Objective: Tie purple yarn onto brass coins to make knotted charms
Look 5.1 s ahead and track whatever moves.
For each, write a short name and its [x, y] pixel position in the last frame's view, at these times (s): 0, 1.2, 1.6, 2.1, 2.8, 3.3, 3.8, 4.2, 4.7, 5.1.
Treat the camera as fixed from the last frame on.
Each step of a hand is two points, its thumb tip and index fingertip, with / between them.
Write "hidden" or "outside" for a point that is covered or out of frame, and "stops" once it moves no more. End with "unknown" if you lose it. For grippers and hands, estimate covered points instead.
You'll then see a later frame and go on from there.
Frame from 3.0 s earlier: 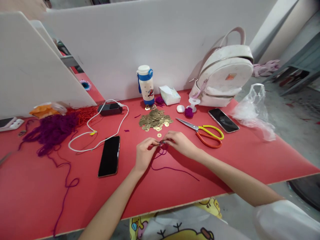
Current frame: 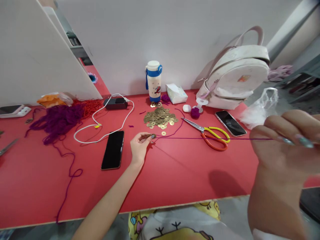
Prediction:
purple yarn strand: [175, 138] [165, 143] [165, 144] [166, 143] [166, 145] [165, 145] [174, 133] [175, 132] [168, 141] [176, 134]
brass coin: [153, 137] [160, 140] [160, 141] [162, 141] [163, 141] [163, 141] [163, 143] [163, 143] [164, 143] [160, 140]
left hand: [153, 136]/[150, 135] [159, 141]/[155, 138] [159, 141]/[155, 139] [162, 142]/[157, 139] [162, 143]/[156, 139] [163, 143]/[157, 140] [164, 145]/[160, 139] [165, 145]/[160, 137] [162, 144]/[158, 136] [159, 140]/[154, 135]

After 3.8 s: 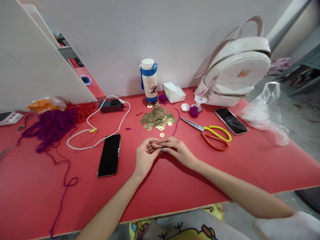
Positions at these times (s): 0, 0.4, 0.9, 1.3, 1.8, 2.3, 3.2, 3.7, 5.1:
purple yarn strand: [173, 135] [173, 134] [166, 144] [174, 136] [173, 138] [167, 142] [163, 148] [163, 141] [173, 144]
left hand: [163, 148]/[158, 142] [164, 149]/[158, 140] [161, 147]/[156, 139] [157, 144]/[152, 138] [157, 144]/[153, 138] [159, 144]/[155, 142] [155, 141]/[167, 146] [167, 151]/[163, 157] [165, 149]/[163, 157]
right hand: [162, 148]/[155, 146] [164, 146]/[157, 146] [172, 134]/[168, 140] [228, 105]/[228, 108] [211, 117]/[210, 109] [170, 140]/[172, 149] [164, 139]/[172, 150] [168, 131]/[175, 140] [182, 140]/[179, 146]

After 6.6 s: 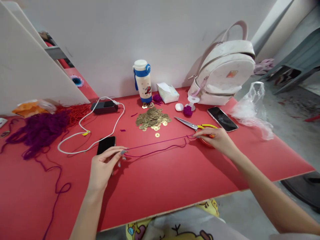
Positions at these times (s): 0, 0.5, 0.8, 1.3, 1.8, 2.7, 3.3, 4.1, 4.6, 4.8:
purple yarn strand: [158, 143] [153, 139] [157, 146] [157, 148] [155, 146] [156, 147] stops
brass coin: [123, 152] [113, 148] [151, 147] [153, 142] [151, 141] [152, 140] hidden hidden hidden hidden
left hand: [124, 151]/[125, 151] [114, 148]/[116, 146] [149, 145]/[153, 146] [154, 141]/[156, 143] [150, 140]/[152, 141] [151, 141]/[154, 143] stops
right hand: [198, 135]/[193, 137] [193, 130]/[192, 132] [167, 133]/[167, 135] [159, 134]/[157, 133] [160, 135]/[159, 135] [157, 135]/[160, 136] [158, 133]/[160, 133] [157, 141]/[153, 139] [157, 140]/[155, 141] [158, 135]/[159, 137]

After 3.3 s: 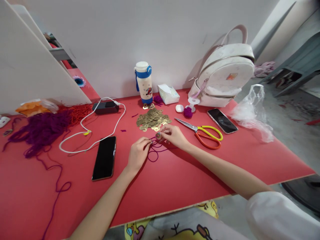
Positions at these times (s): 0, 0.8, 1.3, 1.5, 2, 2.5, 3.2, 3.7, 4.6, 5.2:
purple yarn strand: [155, 147] [156, 150] [156, 149] [156, 149] [158, 141] [153, 140] [154, 143] [153, 140] [164, 143] [156, 142]
brass coin: [158, 136] [155, 140] [155, 139] [155, 138] [153, 141] [152, 143] [150, 141] [146, 139] [148, 140] [153, 142]
left hand: [151, 142]/[154, 143] [152, 144]/[156, 144] [154, 144]/[156, 144] [153, 142]/[156, 142] [148, 140]/[151, 141] [152, 142]/[154, 144] [151, 141]/[151, 140] [148, 138]/[148, 138] [150, 140]/[150, 139] [156, 145]/[156, 142]
right hand: [159, 134]/[161, 134] [157, 141]/[154, 140] [157, 140]/[156, 141] [158, 136]/[159, 138] [190, 100]/[187, 106] [226, 79]/[215, 88] [188, 90]/[188, 82] [158, 145]/[161, 152] [196, 120]/[195, 111] [160, 136]/[161, 136]

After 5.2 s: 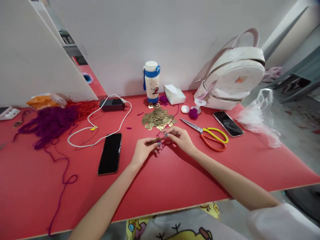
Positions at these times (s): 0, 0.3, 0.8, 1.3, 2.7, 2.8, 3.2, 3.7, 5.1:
purple yarn strand: [162, 141] [163, 141] [163, 142] [164, 143] [165, 144] [165, 144] [166, 140] [174, 132] [173, 134]
right hand: [166, 134]/[167, 135] [165, 135]/[166, 137] [165, 136]/[166, 137] [166, 140]/[164, 141] [160, 144]/[161, 143] [161, 142]/[162, 143] [167, 131]/[167, 135] [255, 79]/[246, 90] [182, 125]/[184, 135]

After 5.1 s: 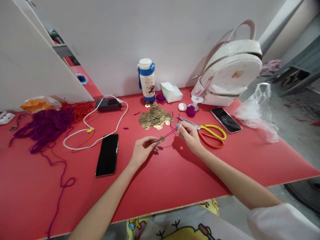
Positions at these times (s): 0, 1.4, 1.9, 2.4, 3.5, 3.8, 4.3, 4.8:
purple yarn strand: [170, 133] [169, 140] [169, 139] [170, 137] [162, 140] [161, 142] [161, 140] [159, 140]
brass coin: [162, 139] [163, 150] [161, 150] [162, 146] [156, 141] [158, 143] [156, 141] [154, 139]
left hand: [160, 142]/[159, 141] [168, 152]/[164, 158] [168, 153]/[165, 157] [165, 147]/[167, 148] [156, 139]/[155, 139] [159, 142]/[159, 142] [158, 141]/[158, 141] [155, 140]/[154, 140]
right hand: [178, 124]/[181, 134] [173, 129]/[176, 140] [175, 128]/[177, 138] [179, 124]/[180, 136] [167, 136]/[160, 135] [162, 142]/[158, 143] [165, 138]/[163, 139] [162, 147]/[161, 148]

